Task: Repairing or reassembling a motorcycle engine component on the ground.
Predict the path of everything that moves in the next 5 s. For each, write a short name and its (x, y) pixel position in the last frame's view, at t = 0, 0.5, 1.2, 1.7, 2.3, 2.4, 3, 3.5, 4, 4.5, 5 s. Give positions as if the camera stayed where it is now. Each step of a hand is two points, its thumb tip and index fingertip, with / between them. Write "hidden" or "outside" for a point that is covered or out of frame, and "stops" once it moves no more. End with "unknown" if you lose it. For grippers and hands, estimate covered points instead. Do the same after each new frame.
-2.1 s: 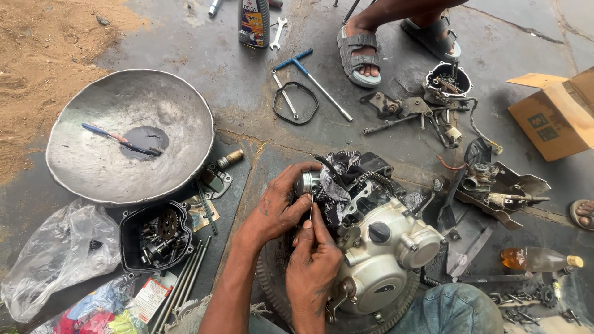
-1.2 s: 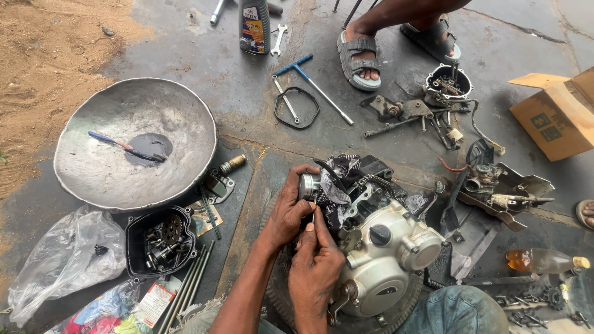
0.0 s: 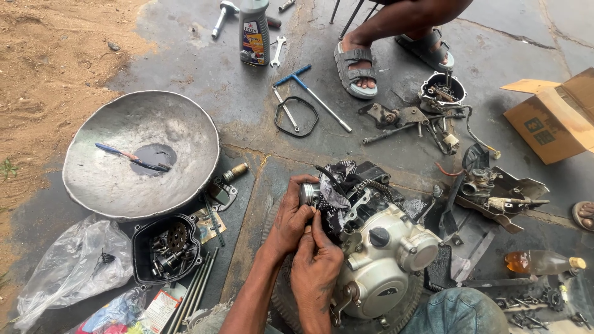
small red-handled screwdriver: (312, 221) (318, 219) (326, 228) (328, 230) (342, 224) (336, 222) (326, 217) (324, 217) (325, 218) (323, 221) (323, 223)
left hand: (309, 210)/(314, 182) (310, 208)/(314, 178) (318, 216)/(323, 176) (321, 216)/(325, 182) (326, 218)/(322, 182) (325, 216)/(323, 182) (323, 213)/(317, 180) stops
right hand: (308, 229)/(315, 209) (314, 226)/(322, 208) (326, 236)/(331, 221) (325, 234)/(328, 218) (343, 225)/(344, 209) (338, 225)/(337, 210) (332, 225)/(333, 214) (328, 223)/(328, 210) (329, 223)/(327, 210) (325, 225)/(323, 215) (321, 233)/(325, 215)

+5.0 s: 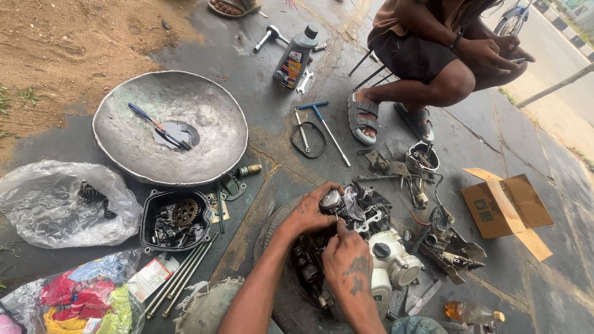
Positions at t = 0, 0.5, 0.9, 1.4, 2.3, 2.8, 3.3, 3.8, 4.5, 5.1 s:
small red-handled screwdriver: (337, 228) (342, 236) (344, 239) (345, 238) (346, 235) (344, 238) (343, 236) (343, 230) (342, 223) (341, 220)
left hand: (335, 219)/(339, 191) (335, 223)/(353, 190) (336, 220)/(345, 196) (337, 221)/(348, 195) (338, 220)/(346, 195) stops

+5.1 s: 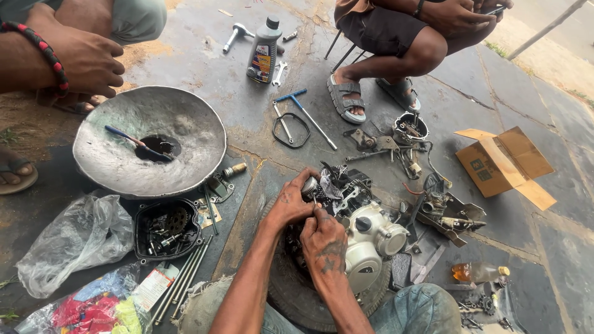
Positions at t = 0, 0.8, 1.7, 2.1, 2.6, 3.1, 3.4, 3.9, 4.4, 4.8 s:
left hand: (317, 203)/(317, 180) (316, 203)/(316, 177) (312, 203)/(318, 179) (312, 191)/(318, 168) (309, 189)/(313, 169) (311, 190)/(314, 171) (310, 193)/(316, 171) (312, 192)/(315, 172) (311, 194)/(308, 172) (311, 191)/(306, 168)
right hand: (313, 218)/(315, 208) (314, 213)/(313, 204) (316, 217)/(320, 205) (317, 216)/(321, 202) (309, 213)/(317, 206) (321, 224)/(320, 204) (326, 220)/(325, 205) (323, 219)/(324, 206) (321, 215)/(323, 207) (321, 204)/(324, 201)

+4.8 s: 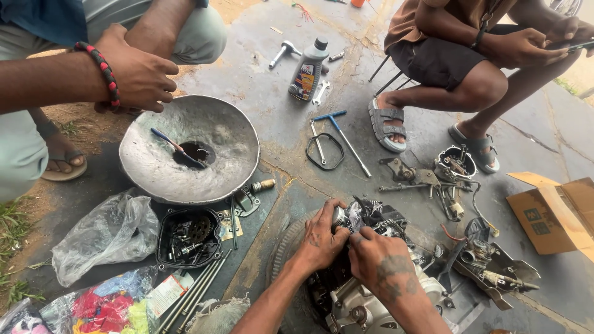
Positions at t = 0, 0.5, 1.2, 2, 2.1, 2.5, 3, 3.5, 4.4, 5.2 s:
small red-handled screwdriver: hidden hidden (367, 235) (407, 290) (399, 267) (369, 240) (358, 228) (357, 226) (350, 224) (407, 244)
silver piston: (339, 217) (341, 220) (334, 213) (334, 216) (332, 213) (325, 209) (323, 209) (319, 215) (310, 220) (312, 220)
left hand: (343, 229)/(340, 203) (344, 230)/(341, 207) (340, 240)/(344, 202) (345, 229)/(342, 189) (346, 225)/(342, 190) (349, 225)/(342, 193) (348, 220)/(342, 193) (347, 220)/(339, 194) (348, 226)/(343, 192) (349, 226)/(344, 196)
right hand: (352, 247)/(356, 243) (357, 235)/(352, 233) (364, 239)/(359, 234) (394, 283)/(397, 263) (385, 261)/(384, 243) (365, 244)/(365, 236) (362, 237)/(360, 222) (360, 242)/(359, 228) (350, 250)/(350, 231) (360, 226)/(360, 225)

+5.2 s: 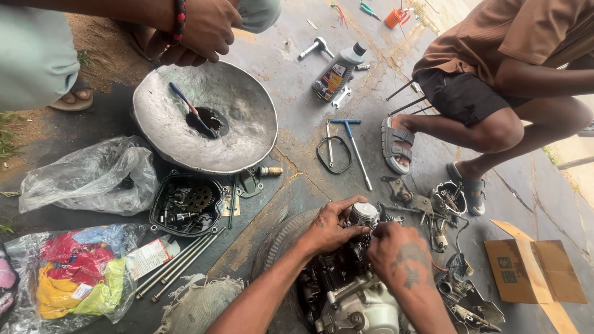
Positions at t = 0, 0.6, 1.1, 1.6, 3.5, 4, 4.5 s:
small red-handled screwdriver: (417, 268) (439, 285) (446, 259) (454, 230) hidden hidden hidden
motorcycle engine: (355, 288) (355, 288) (355, 288) (355, 288) (406, 258) (373, 258) (363, 281)
silver piston: (364, 214) (362, 214) (369, 211) (449, 293) stops
left hand: (368, 232)/(367, 202) (354, 234)/(358, 202) (350, 227)/(358, 202) (353, 224)/(339, 197) (385, 229)/(356, 213) (391, 225)/(362, 212) (423, 281)/(395, 230)
right hand: (379, 234)/(377, 234) (445, 307)/(441, 291) (453, 326)/(450, 309) (419, 224)/(416, 224) unknown

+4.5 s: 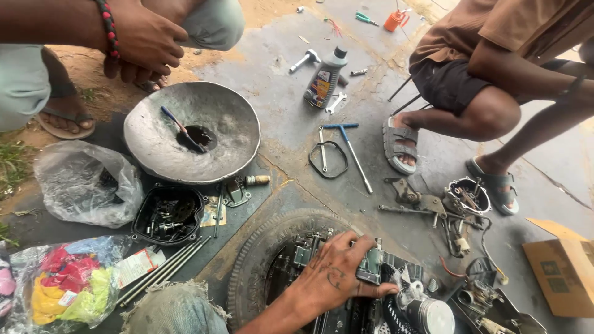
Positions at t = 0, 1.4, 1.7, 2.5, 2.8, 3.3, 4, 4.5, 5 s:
black and white patterned rag: (405, 297) (422, 309) outside outside (423, 322) outside outside (467, 317) (512, 300)
motorcycle engine: (350, 299) outside stops
silver piston: (432, 317) (432, 317) (432, 317) (432, 317) (432, 317) (432, 317) (432, 317) (446, 305) (447, 297)
left hand: (394, 296)/(371, 241) outside/(402, 311) (453, 324)/(438, 304) outside/(385, 309) (420, 297)/(439, 290) outside (442, 308)/(434, 292) (429, 307)/(425, 286) (437, 315)/(430, 292)
right hand: (396, 316)/(392, 320) (421, 313)/(413, 306) (434, 307)/(420, 304) (377, 310)/(378, 308) (387, 290)/(386, 284) outside/(488, 326) outside (461, 314)/(473, 297) (499, 299)/(503, 289)

